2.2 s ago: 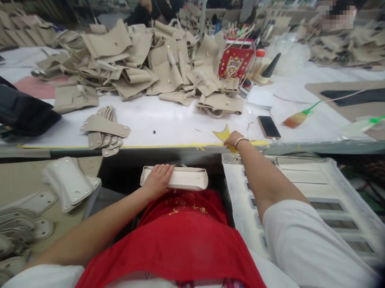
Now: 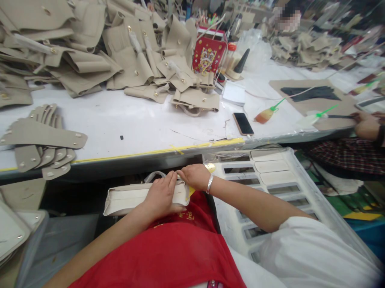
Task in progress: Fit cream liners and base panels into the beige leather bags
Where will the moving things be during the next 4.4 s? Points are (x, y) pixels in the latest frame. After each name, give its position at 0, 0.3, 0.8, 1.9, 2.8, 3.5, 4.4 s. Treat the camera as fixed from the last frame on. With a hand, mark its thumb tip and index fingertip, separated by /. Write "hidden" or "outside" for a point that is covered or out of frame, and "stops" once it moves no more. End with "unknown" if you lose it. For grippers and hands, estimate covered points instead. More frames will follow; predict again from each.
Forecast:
beige leather bag with cream liner: (146, 199) (150, 198) (153, 199) (152, 205) (154, 206) (146, 195) (148, 197)
yellow forked plastic tool: (195, 181) (195, 181) (196, 182) (196, 186) (197, 188) (208, 200) (199, 215)
left hand: (183, 209)/(178, 174) (179, 186)/(180, 169) (179, 171)/(183, 179) (180, 182)/(179, 190) (181, 187)/(180, 192) (179, 210)/(181, 179) (182, 204)/(182, 185)
right hand: (175, 174)/(184, 175) (177, 173)/(184, 175) (179, 173)/(185, 177) (178, 178)/(184, 182) (178, 181)/(184, 184) (197, 183)/(204, 195) (193, 210)/(193, 206)

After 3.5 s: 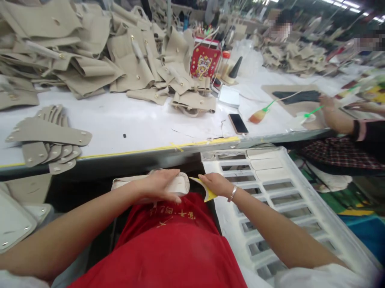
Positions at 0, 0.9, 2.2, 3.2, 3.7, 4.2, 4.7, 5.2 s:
yellow forked plastic tool: (208, 190) (198, 203) (188, 205) (205, 172) (204, 174) (206, 175) (208, 176) (209, 160)
right hand: (197, 176)/(203, 188) (194, 199)/(194, 196) (184, 195)/(184, 198) (197, 169)/(199, 167) (196, 171)/(199, 169) unknown

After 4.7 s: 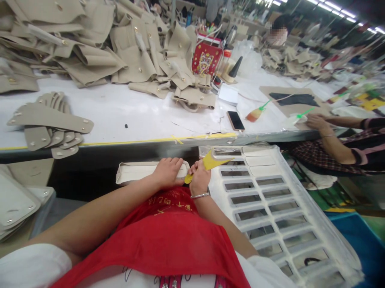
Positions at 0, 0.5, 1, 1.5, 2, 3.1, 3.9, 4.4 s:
yellow forked plastic tool: (207, 163) (209, 148) (185, 149) (190, 138) hidden (126, 153) (135, 158) (147, 161)
left hand: (184, 180)/(184, 162) (183, 183)/(181, 161) (185, 185)/(182, 166) (186, 184)/(183, 164) (170, 180)/(165, 159) (98, 165)/(121, 166) (113, 163)/(126, 166) (109, 161)/(126, 161)
right hand: (200, 159)/(201, 158) (200, 145)/(200, 145) (182, 145)/(182, 143) (182, 136)/(180, 137) unknown

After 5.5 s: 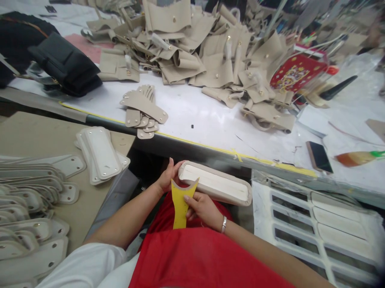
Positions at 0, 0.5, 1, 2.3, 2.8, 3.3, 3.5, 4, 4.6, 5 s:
beige leather bag with cream liner: (215, 184) hidden hidden (219, 182) (209, 182) (214, 186) (214, 186) (207, 184) stops
yellow forked plastic tool: (181, 200) (183, 191) (179, 193) (183, 189) (192, 189) (204, 188) (259, 147) (276, 143) stops
right hand: (182, 195)/(183, 200) (186, 188)/(184, 195) (182, 187)/(181, 194) (187, 182)/(183, 189) unknown

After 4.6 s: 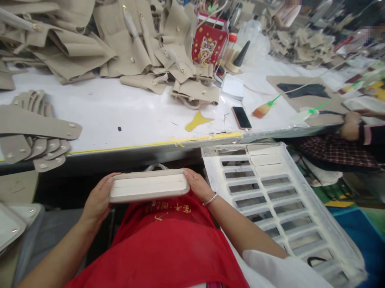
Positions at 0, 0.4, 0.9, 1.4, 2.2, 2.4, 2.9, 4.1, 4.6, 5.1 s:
yellow forked plastic tool: (198, 121) (198, 121) (198, 121) (194, 118) (199, 139) (194, 175) (189, 170) (198, 198) (192, 202) (200, 188)
left hand: (116, 178)/(119, 174) (114, 179)/(119, 175) (150, 190)/(148, 168) (185, 195)/(190, 171) (168, 170)/(160, 148) (185, 186)/(177, 149) (187, 194)/(180, 165) (177, 193)/(185, 170) (198, 183)/(193, 164) (194, 178)/(186, 157)
right hand: (184, 172)/(178, 172) (182, 174)/(176, 172) (195, 153)/(189, 155) (187, 126)/(193, 119) (205, 146)/(201, 144) (196, 168)/(197, 170) (182, 164)/(190, 163) (195, 197)/(193, 197) (186, 193)/(186, 196) (190, 180)/(193, 184)

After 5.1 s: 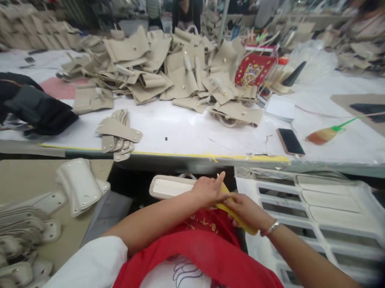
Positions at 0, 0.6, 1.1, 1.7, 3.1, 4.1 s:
beige leather bag with cream liner: (183, 189) (184, 192) (186, 192) (188, 192) (179, 195) (170, 194)
yellow forked plastic tool: (232, 208) (234, 142) stops
studded cream and beige base panel: (81, 182) (81, 182) (81, 182) (81, 182) (81, 182) outside
left hand: (227, 195)/(221, 173) (174, 202)/(175, 176) (165, 200)/(174, 177) (171, 202)/(176, 181) (146, 205)/(149, 170) outside
right hand: (223, 195)/(225, 202) (216, 180)/(217, 159) (210, 210)/(203, 183) (202, 210)/(200, 185) (208, 206)/(197, 177) (182, 202)/(177, 181)

